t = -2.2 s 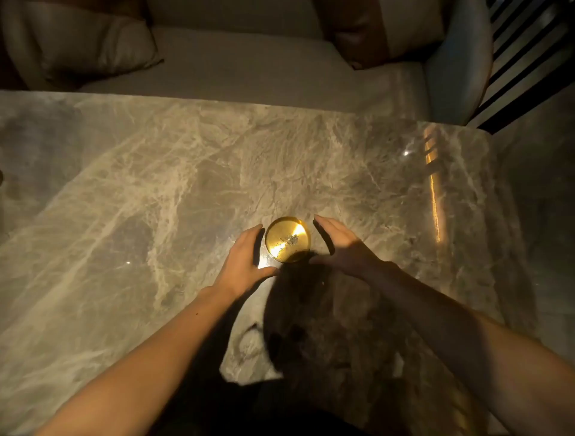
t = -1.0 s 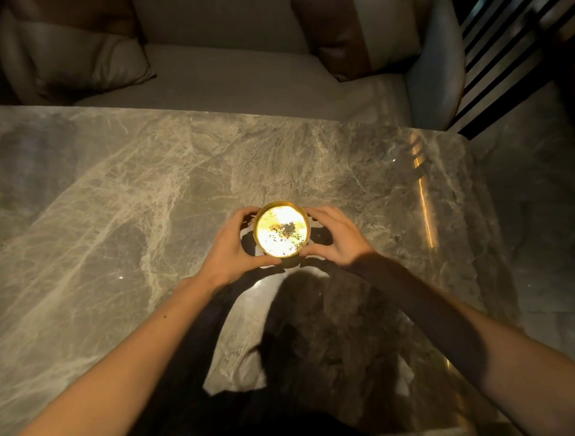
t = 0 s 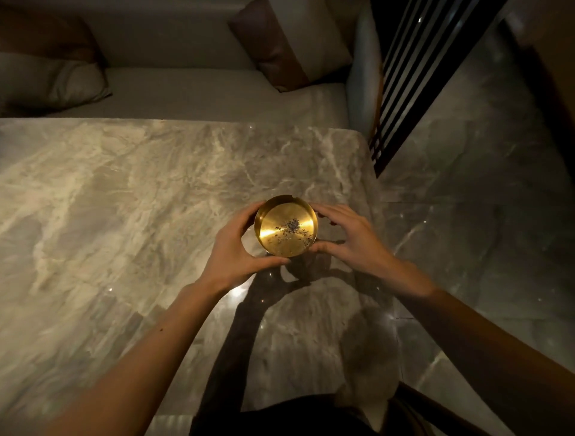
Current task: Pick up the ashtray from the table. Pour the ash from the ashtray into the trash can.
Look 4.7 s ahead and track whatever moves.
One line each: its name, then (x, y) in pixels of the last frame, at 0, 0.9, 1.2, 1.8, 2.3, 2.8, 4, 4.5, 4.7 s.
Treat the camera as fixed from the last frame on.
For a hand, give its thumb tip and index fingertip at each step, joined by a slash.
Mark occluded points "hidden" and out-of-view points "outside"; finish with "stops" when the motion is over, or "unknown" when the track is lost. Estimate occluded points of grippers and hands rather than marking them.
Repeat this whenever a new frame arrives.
round gold metal ashtray: (286, 227) (392, 250) (440, 260) (446, 273) (415, 272) (399, 272) (402, 269) (406, 270) (405, 272)
left hand: (289, 262)/(269, 204) (397, 284)/(384, 228) (449, 290)/(423, 241) (455, 293)/(424, 261) (424, 278)/(400, 267) (401, 268)/(393, 270) (404, 288)/(388, 257) (408, 287)/(394, 256) (408, 289)/(395, 257)
right hand: (307, 248)/(308, 203) (411, 278)/(418, 237) (457, 283)/(457, 246) (463, 284)/(456, 265) (428, 278)/(422, 268) (411, 271)/(406, 271) (409, 272)/(408, 263) stops

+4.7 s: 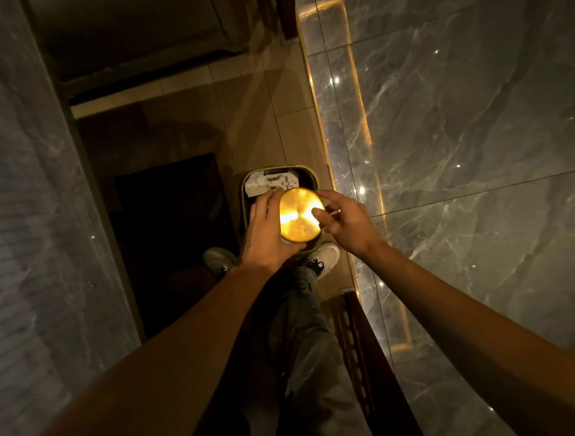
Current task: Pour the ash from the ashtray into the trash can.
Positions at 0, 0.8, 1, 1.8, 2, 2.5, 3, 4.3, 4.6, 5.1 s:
round gold metal ashtray: (300, 215) (294, 211) (293, 209) (292, 210) (292, 213) (289, 213) (291, 214) (292, 216) (299, 213) (302, 221)
left hand: (307, 244)/(281, 188) (304, 238)/(275, 183) (304, 237)/(275, 184) (303, 238)/(273, 189) (302, 240)/(274, 191) (301, 241)/(273, 192) (301, 243)/(274, 195) (303, 244)/(275, 193) (306, 246)/(282, 187) (314, 260)/(279, 190)
right hand: (312, 210)/(315, 191) (320, 225)/(308, 186) (322, 241)/(298, 199) (319, 230)/(287, 204) (322, 229)/(289, 205) (326, 229)/(288, 210) (328, 227)/(290, 212) (332, 230)/(297, 202) (319, 237)/(319, 185) (314, 256)/(322, 188)

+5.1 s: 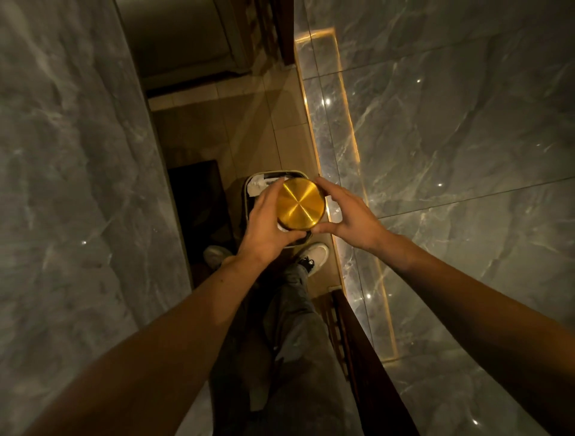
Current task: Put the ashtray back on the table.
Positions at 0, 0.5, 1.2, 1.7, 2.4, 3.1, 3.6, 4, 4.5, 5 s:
round gold metal ashtray: (300, 204) (297, 194) (222, 188) (42, 208) outside outside outside outside outside outside
left hand: (309, 234)/(283, 180) (271, 185)/(278, 173) (209, 253)/(185, 145) (37, 289)/outside outside outside outside outside outside outside
right hand: (309, 231)/(315, 180) (319, 179)/(309, 188) (258, 138)/(256, 190) (80, 178)/(92, 182) outside outside outside outside outside outside

